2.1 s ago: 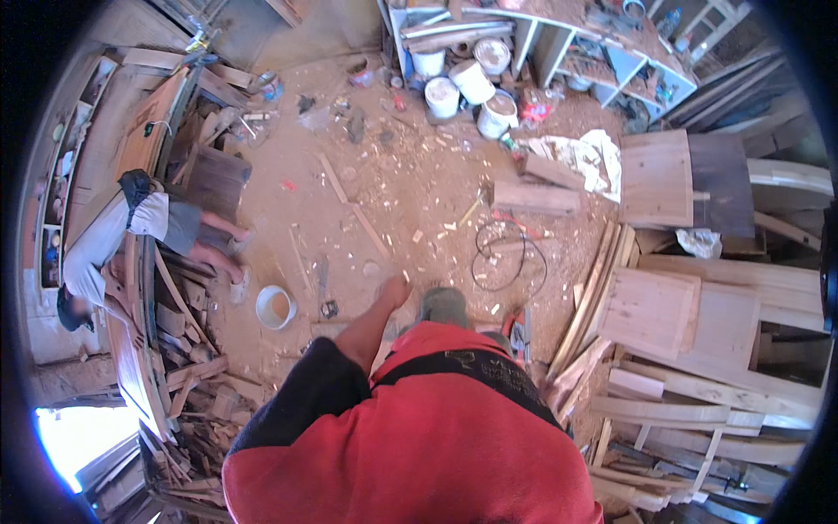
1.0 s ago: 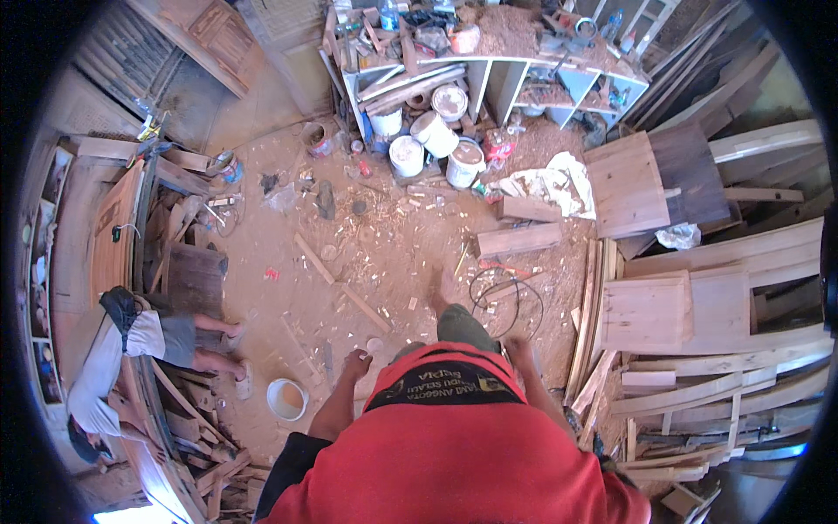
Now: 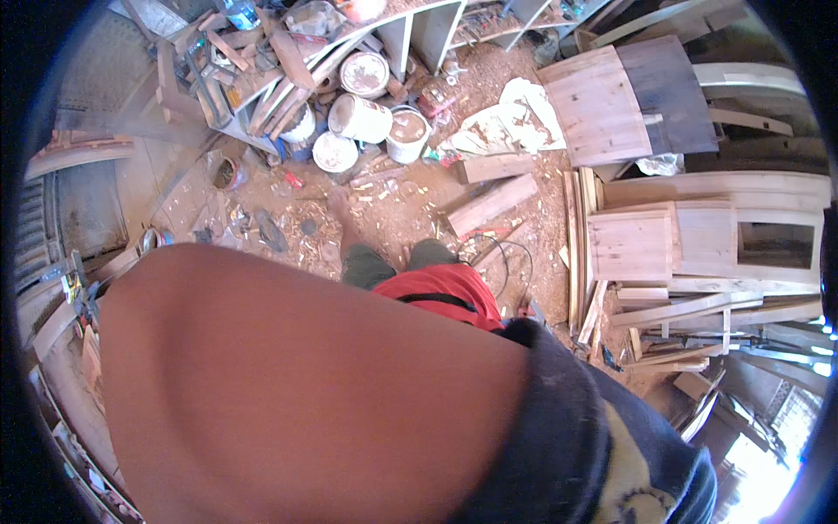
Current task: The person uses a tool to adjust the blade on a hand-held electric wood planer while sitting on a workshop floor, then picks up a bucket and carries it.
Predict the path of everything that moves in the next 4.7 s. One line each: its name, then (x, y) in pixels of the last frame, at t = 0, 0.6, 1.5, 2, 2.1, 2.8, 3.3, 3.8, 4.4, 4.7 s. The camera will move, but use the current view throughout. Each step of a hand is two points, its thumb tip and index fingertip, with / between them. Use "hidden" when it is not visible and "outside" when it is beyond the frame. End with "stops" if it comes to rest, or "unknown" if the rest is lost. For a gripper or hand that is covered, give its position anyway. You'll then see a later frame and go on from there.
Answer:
black Y-shaped socket wrench: hidden hidden (224, 58) (275, 73) (347, 121) (438, 407) (379, 410) (466, 381) (484, 382) (490, 378)
left hand: (322, 320)/(321, 318) (224, 86)/(226, 86) (218, 59)/(225, 65) (262, 104)/(264, 100) (317, 143)/(317, 133) (499, 385)/(510, 370) (528, 359)/(522, 344) (549, 342)/(549, 335) (527, 318)/(533, 313) (529, 321)/(533, 316)
right hand: (333, 441)/(318, 437) (440, 188)/(446, 176) (437, 280)/(443, 278) (416, 259)/(424, 253) (415, 259)/(427, 246) (434, 412)/(435, 412) (395, 416)/(387, 407) (472, 380)/(463, 371) (484, 389)/(484, 379) (490, 388)/(493, 379)

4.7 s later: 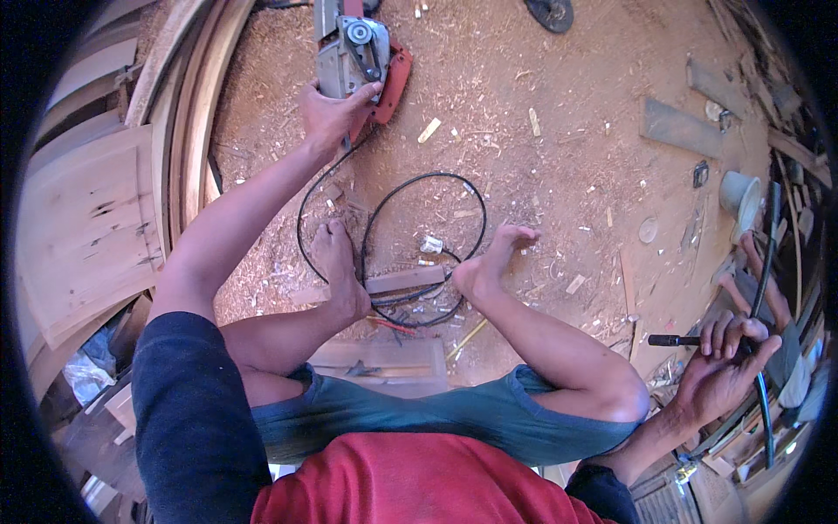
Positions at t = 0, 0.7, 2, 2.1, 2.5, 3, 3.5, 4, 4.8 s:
black Y-shaped socket wrench: (746, 343) (724, 483) (514, 435) (520, 433) (580, 443) (568, 432) (578, 429) (597, 423) (434, 144)
red and silver electric planer: (356, 59) outside (431, 506) (437, 504) (436, 408) (429, 275) (418, 240) (399, 217) (378, 210)
left hand: (380, 86)/(355, 84) (284, 495)/(164, 477) (337, 476)/(433, 472) (339, 477)/(432, 467) (308, 376)/(365, 331) (350, 266)/(390, 202) (351, 244)/(379, 186) (349, 240)/(366, 177) (415, 241)/(399, 233)
right hand: (775, 344)/(749, 327) (742, 499)/(736, 468) (513, 445)/(497, 422) (520, 441)/(504, 419) (601, 441)/(583, 422) (576, 436)/(561, 411) (583, 439)/(570, 409) (606, 425)/(597, 399) (421, 150)/(452, 149)

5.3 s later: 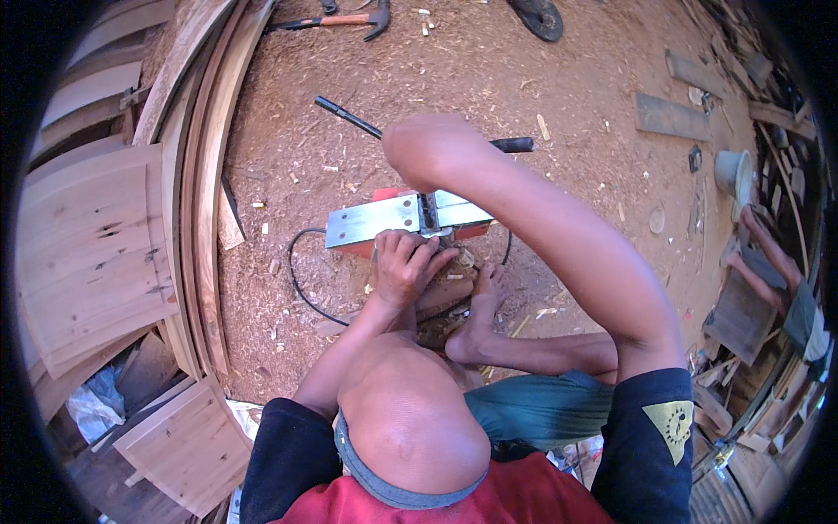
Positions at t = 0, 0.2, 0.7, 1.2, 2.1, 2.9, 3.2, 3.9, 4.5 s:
black Y-shaped socket wrench: (416, 144) (401, 150) (421, 154) (437, 139) (422, 159) (416, 157) (425, 148) (401, 170) (405, 131)
left hand: (449, 254)/(434, 245) (440, 253)/(424, 242) (320, 193)/(342, 174) (297, 121)/(324, 102) (346, 97)/(349, 87) (325, 90)/(340, 96) (297, 163)/(329, 156) (212, 277)/(187, 196) (319, 106)/(328, 98)
right hand: (412, 165)/(418, 164) (393, 168)/(400, 165) (397, 161)/(419, 147) (432, 135)/(430, 131) (470, 148)/(477, 141) (455, 146)/(471, 144) (449, 127)/(454, 100) (407, 190)/(410, 186) (403, 154)/(394, 149)

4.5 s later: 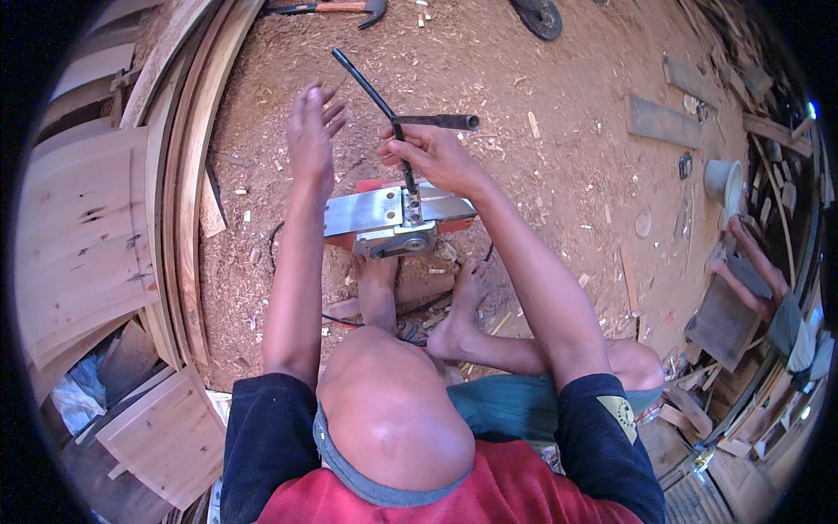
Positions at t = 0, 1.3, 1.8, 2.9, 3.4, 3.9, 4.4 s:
black Y-shaped socket wrench: (395, 121) (396, 124) (396, 122) (414, 129) (406, 139) (415, 134) (417, 136)
left hand: (309, 91)/(319, 84) (338, 53)/(354, 56) (314, 127)/(342, 113) (298, 127)/(309, 112) (332, 71)/(342, 64) (324, 69)/(343, 67) (283, 136)/(318, 129)
right hand: (391, 144)/(383, 139) (416, 132)/(427, 138) (422, 103)/(424, 78) (410, 151)/(403, 146) (424, 152)/(415, 138) (449, 133)/(483, 123) (441, 117)/(455, 91)

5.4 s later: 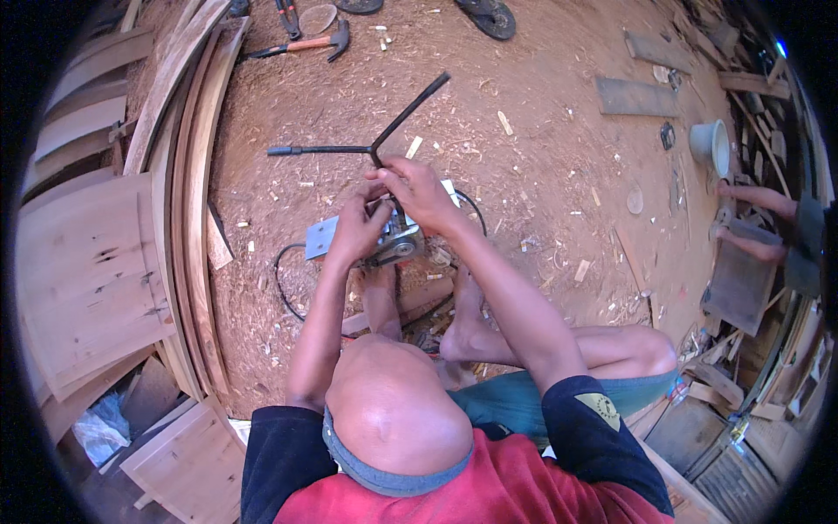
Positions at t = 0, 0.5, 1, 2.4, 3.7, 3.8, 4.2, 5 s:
black Y-shaped socket wrench: (373, 149) (379, 148) (392, 133) (368, 142) (372, 140) (376, 135) (373, 137) (367, 134)
left hand: (390, 205)/(381, 183) (402, 259)/(394, 244) (405, 253)/(391, 246) (394, 187)/(395, 181) (395, 177)/(396, 166) (393, 177)/(392, 164) (398, 173)/(395, 158) (388, 169)/(380, 163)
right hand: (382, 174)/(381, 168) (376, 174)/(387, 164) (385, 164)/(386, 152) (375, 169)/(374, 159) (382, 155)/(374, 150) (382, 154)/(374, 149) (385, 157)/(378, 157) (378, 161)/(375, 165)

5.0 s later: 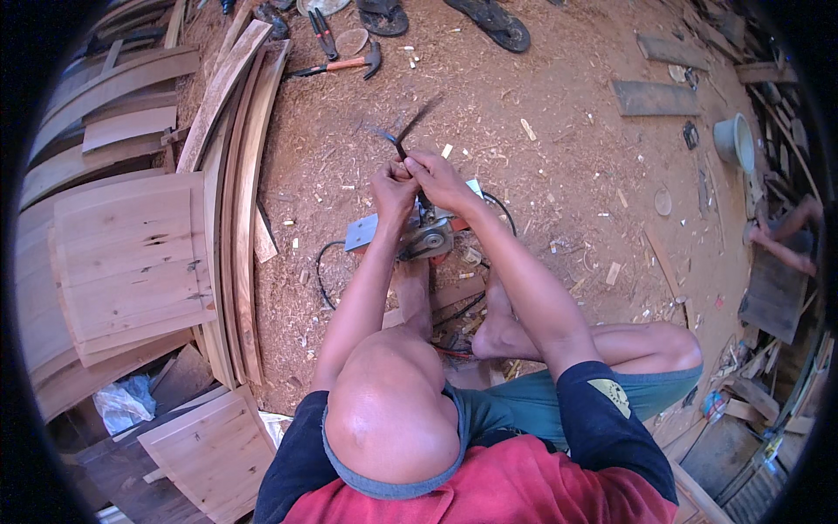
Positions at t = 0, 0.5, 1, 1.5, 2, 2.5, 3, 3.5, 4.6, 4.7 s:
black Y-shaped socket wrench: (397, 141) (426, 127) (535, 140) (518, 157) stops
red and silver electric planer: (418, 229) (418, 229) (424, 217) (411, 225) (403, 226) stops
metal planer blade with clamp plate: hidden hidden (430, 208) (430, 208) (423, 211) (424, 209) (395, 203) (267, 239) stops
left hand: (418, 173)/(411, 169) (433, 199)/(423, 197) (413, 217)/(412, 206) (439, 251)/(433, 232) (441, 247)/(425, 239) (441, 245)/(423, 241) (388, 209)/(395, 202) (261, 242)/(259, 240) (246, 239)/(240, 247) (248, 237)/(242, 245)
right hand: (406, 163)/(405, 168) (423, 147)/(414, 142) (531, 151)/(526, 151) (442, 204)/(434, 209) (431, 209)/(433, 212) (439, 206)/(437, 204) (404, 199)/(400, 188) (451, 171)/(448, 162) (489, 156)/(483, 149) (496, 155)/(491, 148)

